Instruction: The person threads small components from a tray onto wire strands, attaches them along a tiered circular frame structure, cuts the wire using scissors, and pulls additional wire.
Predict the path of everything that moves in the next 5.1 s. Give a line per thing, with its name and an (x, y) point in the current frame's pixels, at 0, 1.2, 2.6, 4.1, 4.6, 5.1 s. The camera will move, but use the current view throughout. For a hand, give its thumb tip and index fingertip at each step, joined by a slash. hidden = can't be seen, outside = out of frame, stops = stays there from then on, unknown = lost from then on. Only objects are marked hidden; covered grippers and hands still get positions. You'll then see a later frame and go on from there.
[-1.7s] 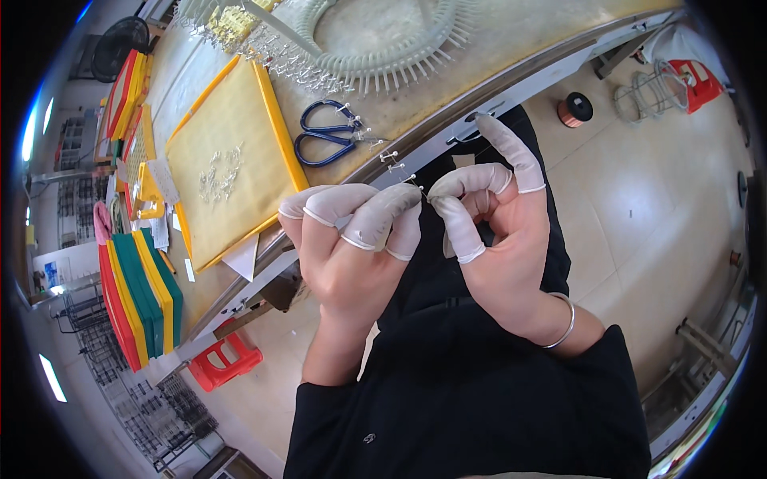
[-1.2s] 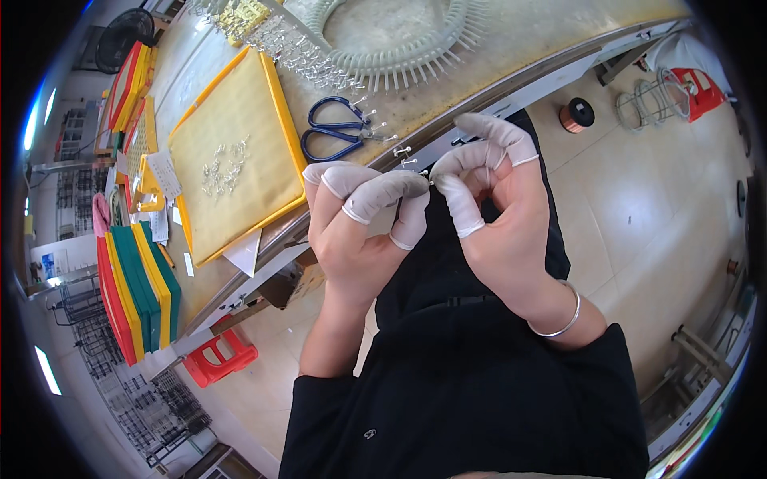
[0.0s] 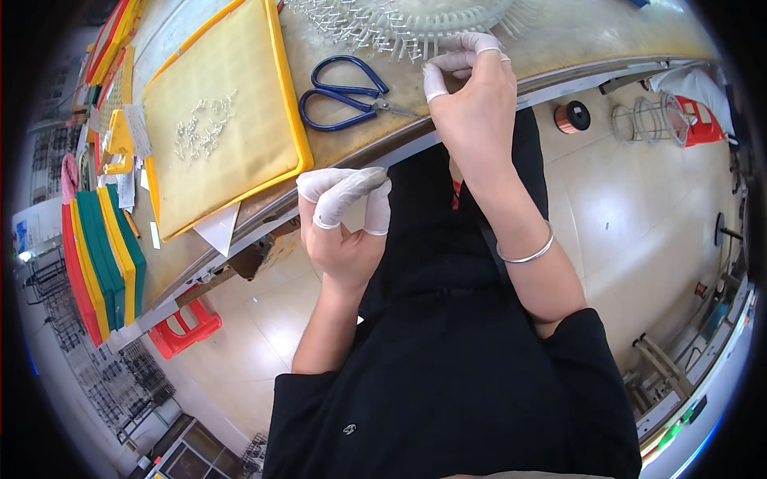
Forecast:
wire strand of small silver components: (389, 36) (424, 135) (416, 103) (426, 98) (422, 89) (406, 24)
left hand: (382, 184)/(370, 173) (436, 199)/(438, 192) (440, 179)/(425, 165) (440, 167)/(441, 151) (436, 157)/(432, 149) (424, 132)/(406, 103)
right hand: (436, 69)/(453, 46) (459, 218)/(468, 181) (461, 170)/(463, 107) (466, 157)/(475, 104) (458, 157)/(473, 100) (434, 67)/(429, 21)

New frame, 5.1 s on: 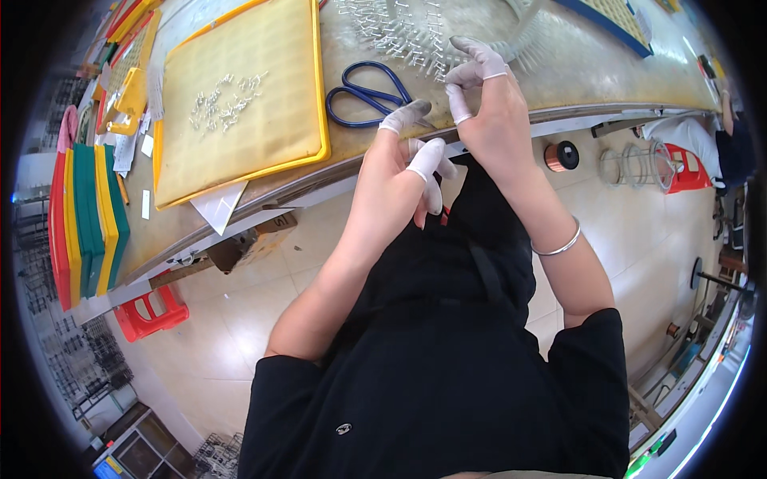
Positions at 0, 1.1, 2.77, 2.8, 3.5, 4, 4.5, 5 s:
blue-handled scissors: (373, 99) (373, 99) (441, 186) (440, 185) (433, 142) (434, 145) (434, 138) (430, 139)
wire strand of small silver components: (437, 46) (448, 40) (429, 26) stops
left hand: (438, 143)/(422, 116) (459, 114)/(450, 94) (436, 190)/(433, 169) (440, 190)/(437, 172) (456, 154)/(453, 145) (457, 153)/(453, 146) (458, 146)/(455, 144) (455, 140)/(450, 153)
right hand: (454, 88)/(460, 47) (463, 91)/(473, 57) (474, 93)/(475, 67) stops

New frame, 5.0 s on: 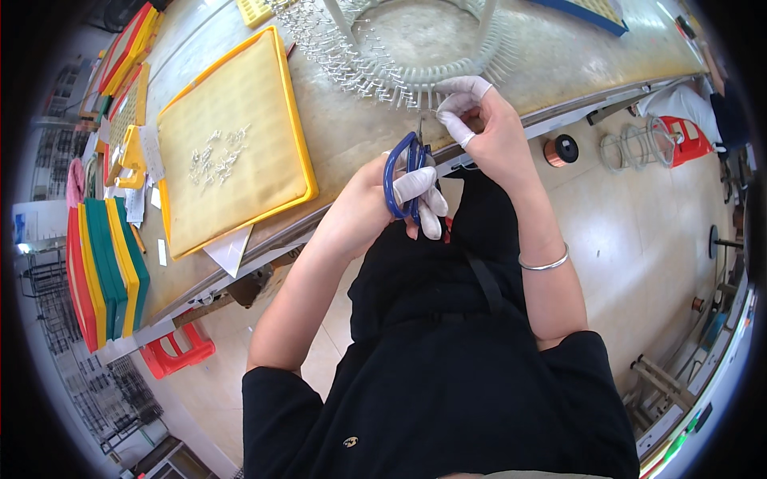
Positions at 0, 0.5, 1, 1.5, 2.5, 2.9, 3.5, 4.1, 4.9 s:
blue-handled scissors: (410, 170) (369, 148) (363, 146) stops
thin copper wire: hidden (460, 200) (420, 230) (416, 217) (429, 252) (428, 225) (436, 229) (416, 233) (398, 222)
left hand: (432, 168)/(432, 179) (342, 153)/(349, 138) (403, 235)/(405, 216) (398, 222)/(397, 210) (415, 259)/(414, 240) (420, 233)/(416, 222) (427, 239)/(423, 221) (414, 236)/(407, 224) (396, 227)/(388, 217)
right hand: (447, 117)/(445, 93) (446, 263)/(443, 243) (431, 230)/(442, 201) (429, 223)/(429, 198) (439, 256)/(425, 249) (432, 240)/(433, 227) (438, 240)/(441, 230) (417, 237)/(422, 230) (404, 232)/(407, 221)

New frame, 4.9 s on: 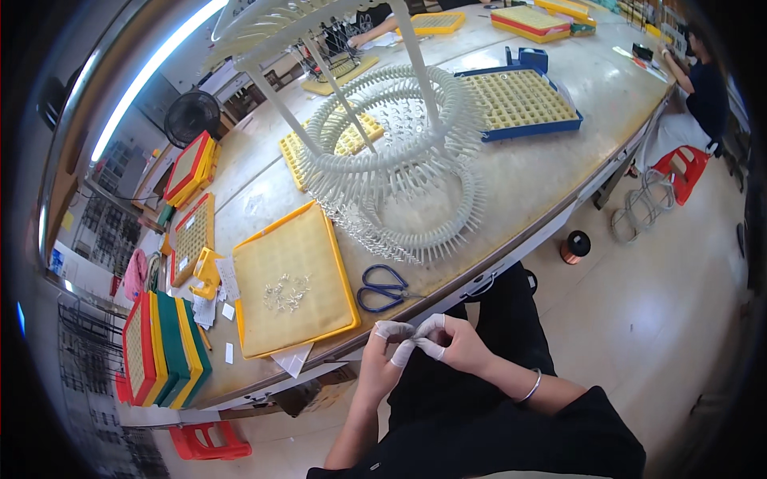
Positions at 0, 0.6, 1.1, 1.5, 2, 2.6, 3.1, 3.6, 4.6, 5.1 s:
thin copper wire: (413, 339) (405, 332) (458, 321) (477, 357) outside (518, 413) (479, 380) (476, 376) (431, 348) (442, 344)
left hand: (412, 342)/(406, 336) (308, 330)/(317, 324) (349, 349)/(350, 344) (294, 341)/(303, 341) (287, 335)/(295, 332) (319, 338)/(323, 344) (261, 354)/(261, 364) (291, 363)/(290, 368) (395, 343)/(399, 338) (404, 342)/(405, 337)
right hand: (418, 346)/(421, 338) (455, 325)/(457, 320) (552, 259)/(558, 254) (693, 246)/(698, 237) unknown

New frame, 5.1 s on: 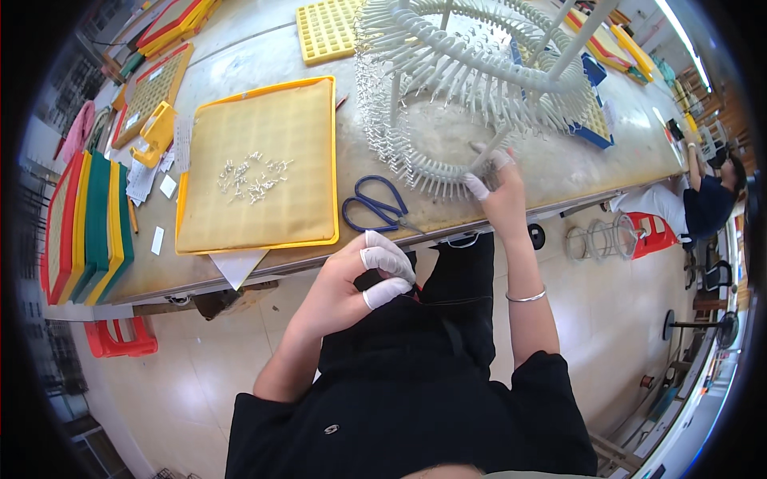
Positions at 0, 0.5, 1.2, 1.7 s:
thin copper wire: (449, 302) (400, 241) (413, 144) (414, 146)
left hand: (404, 286)/(407, 280) (391, 251)/(388, 241) (306, 200)/(303, 187) (311, 201)/(310, 188)
right hand: (469, 173)/(483, 160) (406, 253)/(388, 258) (440, 133)/(413, 138) (438, 139)/(414, 141)

